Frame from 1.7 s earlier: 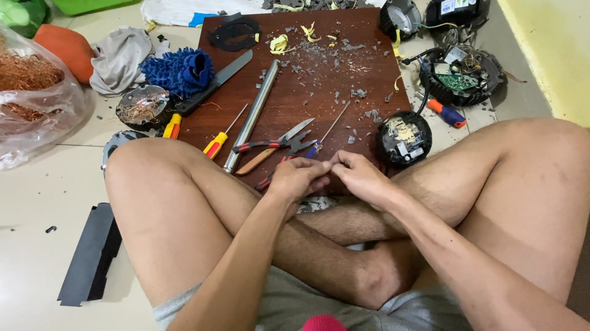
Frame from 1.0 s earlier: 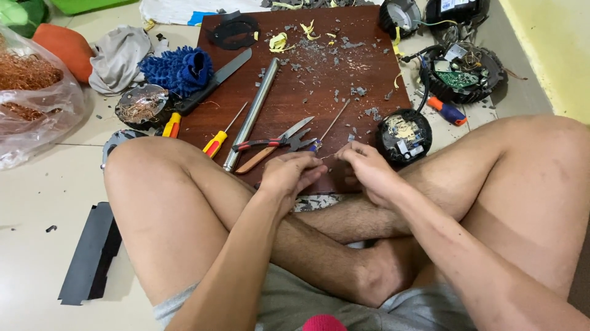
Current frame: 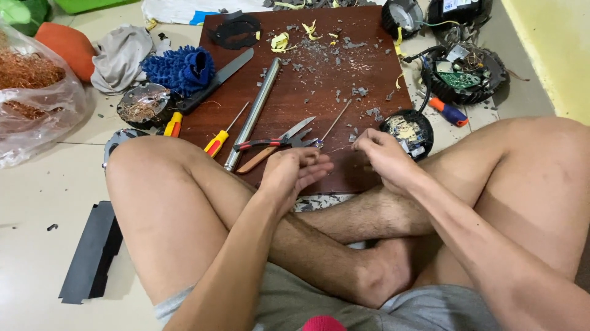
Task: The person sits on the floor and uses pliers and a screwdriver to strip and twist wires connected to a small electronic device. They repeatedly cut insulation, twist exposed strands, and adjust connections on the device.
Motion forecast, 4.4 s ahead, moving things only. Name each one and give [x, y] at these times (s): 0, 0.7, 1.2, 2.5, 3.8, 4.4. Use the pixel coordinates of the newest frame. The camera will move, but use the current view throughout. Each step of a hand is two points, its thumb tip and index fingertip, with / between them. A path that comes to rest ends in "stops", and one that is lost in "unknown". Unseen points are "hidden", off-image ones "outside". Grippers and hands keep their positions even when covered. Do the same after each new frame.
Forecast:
thin copper wire: [339, 149] [344, 144] [343, 153] [329, 168] [333, 180] [331, 178]
left hand: [308, 157]/[317, 149] [302, 157]/[304, 145] [322, 170]/[316, 158] [322, 169]/[323, 165] [306, 172]/[320, 175] [305, 179]/[309, 174]
right hand: [358, 144]/[352, 150] [367, 136]/[367, 141] [369, 138]/[364, 143] [332, 172]/[337, 177] [346, 189]/[341, 191] [346, 183]/[343, 188]

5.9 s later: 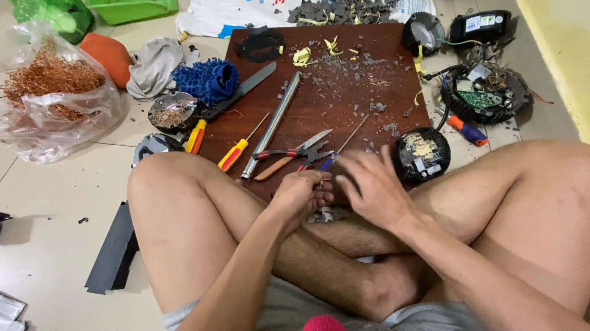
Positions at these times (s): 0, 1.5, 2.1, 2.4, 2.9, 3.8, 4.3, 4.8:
thin copper wire: [322, 183] [335, 176] [334, 177] [339, 184] [332, 190] [331, 187] [330, 189] [330, 179]
left hand: [320, 174]/[330, 177] [330, 173]/[329, 177] [332, 188]/[331, 184] [335, 189]/[330, 187] [326, 194]/[329, 187] [326, 190]/[328, 190] [323, 192]/[328, 198] [321, 180]/[325, 189]
right hand: [342, 176]/[339, 160] [345, 180]/[336, 181] [339, 175]/[339, 182] [341, 180]/[341, 189] [338, 195]/[338, 202] [336, 188]/[337, 196] [339, 186]/[338, 195] [340, 179]/[337, 185]

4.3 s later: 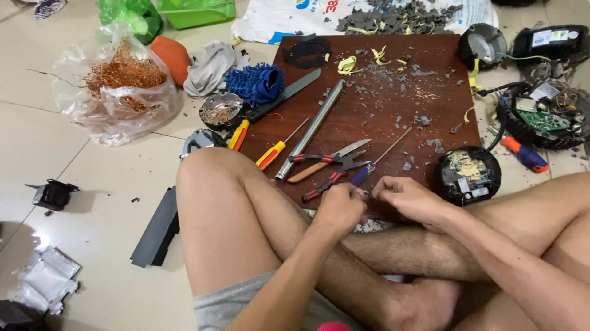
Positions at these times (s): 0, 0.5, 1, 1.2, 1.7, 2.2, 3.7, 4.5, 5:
thin copper wire: [368, 194] [369, 184] [376, 183] [383, 177] [420, 178] hidden hidden [366, 188] [365, 189]
small dark coil component: hidden hidden hidden hidden [441, 139] [441, 139] [359, 190] [372, 188] hidden
left hand: [361, 196]/[365, 204] [360, 185]/[362, 194] [352, 175]/[360, 184] [363, 199]/[362, 209] [350, 180]/[349, 188] [375, 181]/[354, 165] [292, 142]/[285, 140] [363, 190]/[364, 188] [356, 184]/[357, 194]
right hand: [378, 193]/[377, 201] [379, 185]/[376, 191] [389, 183]/[383, 187] [392, 165]/[389, 164] [451, 131]/[443, 136] [452, 127]/[435, 130] [364, 199]/[364, 194] [372, 194]/[374, 192] [368, 198]/[368, 193]

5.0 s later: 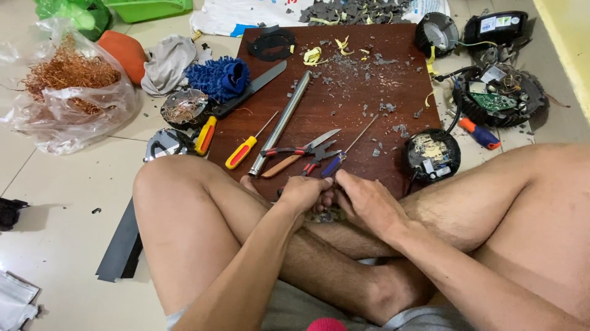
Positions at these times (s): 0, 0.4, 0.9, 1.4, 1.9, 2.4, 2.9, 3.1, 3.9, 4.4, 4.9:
thin copper wire: [337, 186] [336, 187] [338, 190] [329, 196] [329, 190] [329, 187] [331, 194] [333, 193] [334, 192] [335, 191] [331, 199]
left hand: [328, 181]/[330, 191] [330, 186]/[329, 196] [333, 201]/[331, 207] [322, 197]/[327, 196] [321, 198]/[321, 189] [324, 197]/[326, 196] [329, 202]/[329, 193] [329, 197]/[330, 191] [332, 207]/[334, 200] [329, 200]/[330, 195] [324, 201]/[332, 200]
right hand: [340, 194]/[340, 189] [347, 186]/[344, 184] [347, 183]/[344, 182] [335, 197]/[338, 213] [335, 195]/[335, 201] [335, 191]/[338, 198] [336, 194]/[341, 203] [334, 195]/[340, 204] [343, 192]/[338, 195] [341, 191]/[338, 188] [335, 204]/[338, 214]

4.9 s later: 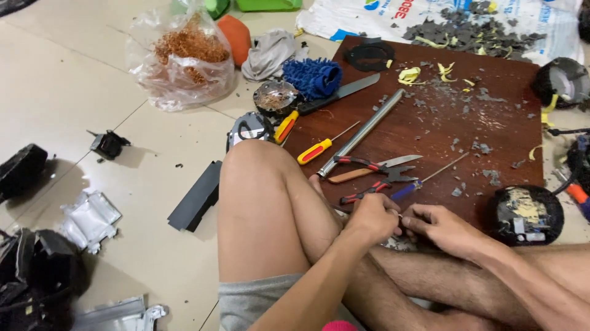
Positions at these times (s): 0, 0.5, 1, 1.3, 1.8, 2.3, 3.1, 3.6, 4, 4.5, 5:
thin copper wire: [401, 216] [399, 217] hidden hidden hidden [405, 210] [413, 210] [414, 209] [427, 207] [426, 208] [431, 200]
small dark coil component: hidden hidden hidden hidden hidden hidden hidden [451, 213] [464, 210] [468, 213] [473, 208]
left hand: [393, 216]/[401, 217] [393, 216]/[398, 221] [394, 217]/[396, 216] [399, 212]/[392, 223] [404, 211]/[405, 210] [397, 203]/[400, 210] [403, 206]/[394, 212] [393, 197]/[398, 204] [403, 207]/[400, 197] [403, 209]/[397, 204] [396, 201]/[391, 191]
right hand: [406, 223]/[405, 234] [404, 219]/[405, 231] [413, 217]/[409, 228] [415, 221]/[413, 230] [421, 219]/[412, 225] [423, 215]/[416, 223] [427, 216]/[427, 223] [433, 218]/[442, 226] [446, 215]/[456, 227] [449, 213]/[458, 224] [455, 207]/[462, 216]

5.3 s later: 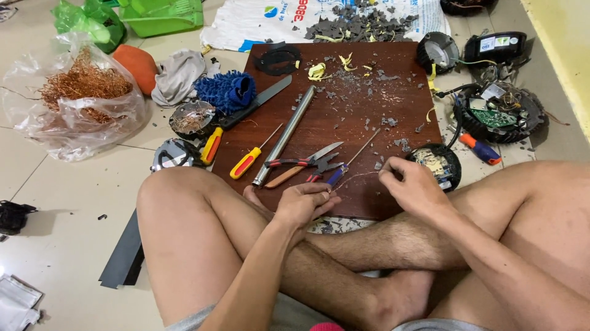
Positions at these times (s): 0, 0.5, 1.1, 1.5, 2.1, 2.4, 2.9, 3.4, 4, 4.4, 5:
thin copper wire: [354, 177] [344, 194] [342, 195] [342, 194] [342, 195] [342, 195] [343, 196] hidden hidden hidden hidden
small dark coil component: [394, 173] [353, 193] [362, 196] [368, 193] [353, 195] [345, 196] [347, 199] [353, 195] hidden hidden hidden
left hand: [326, 195]/[327, 187] [337, 199]/[337, 192] [328, 202]/[328, 198] [328, 196]/[328, 194] [332, 203]/[333, 199] [340, 205]/[338, 194] [339, 198]/[336, 191] [342, 203]/[343, 197] [333, 203]/[334, 198] [345, 208]/[344, 203] [344, 209]/[346, 202]
right hand: [382, 175]/[384, 183] [354, 198]/[350, 190] [358, 203]/[347, 197] [361, 197]/[360, 197] [359, 205]/[355, 191] [351, 204]/[344, 206] [353, 205]/[345, 205] [354, 203]/[343, 191] [360, 209]/[346, 201] [353, 199]/[336, 174] [350, 195]/[365, 204]

